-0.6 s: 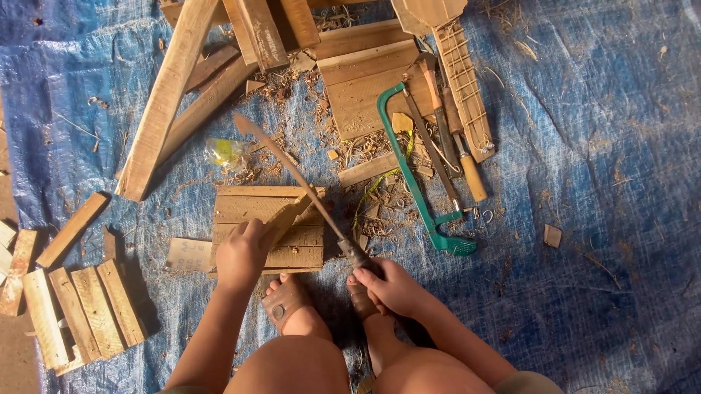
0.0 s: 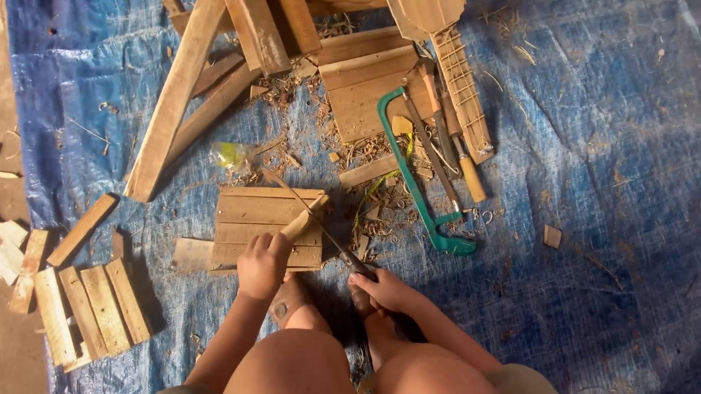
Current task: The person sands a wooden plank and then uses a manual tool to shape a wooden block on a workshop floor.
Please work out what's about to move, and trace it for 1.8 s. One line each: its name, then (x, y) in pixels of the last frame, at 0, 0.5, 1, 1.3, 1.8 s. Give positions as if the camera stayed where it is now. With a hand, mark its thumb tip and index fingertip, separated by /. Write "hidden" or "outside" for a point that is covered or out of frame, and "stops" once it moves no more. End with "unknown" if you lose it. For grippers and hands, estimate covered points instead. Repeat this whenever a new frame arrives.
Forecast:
right hand: (355, 275)/(363, 296) (355, 276)/(361, 290) (361, 273)/(364, 282) (368, 271)/(370, 285) (362, 284)/(368, 294)

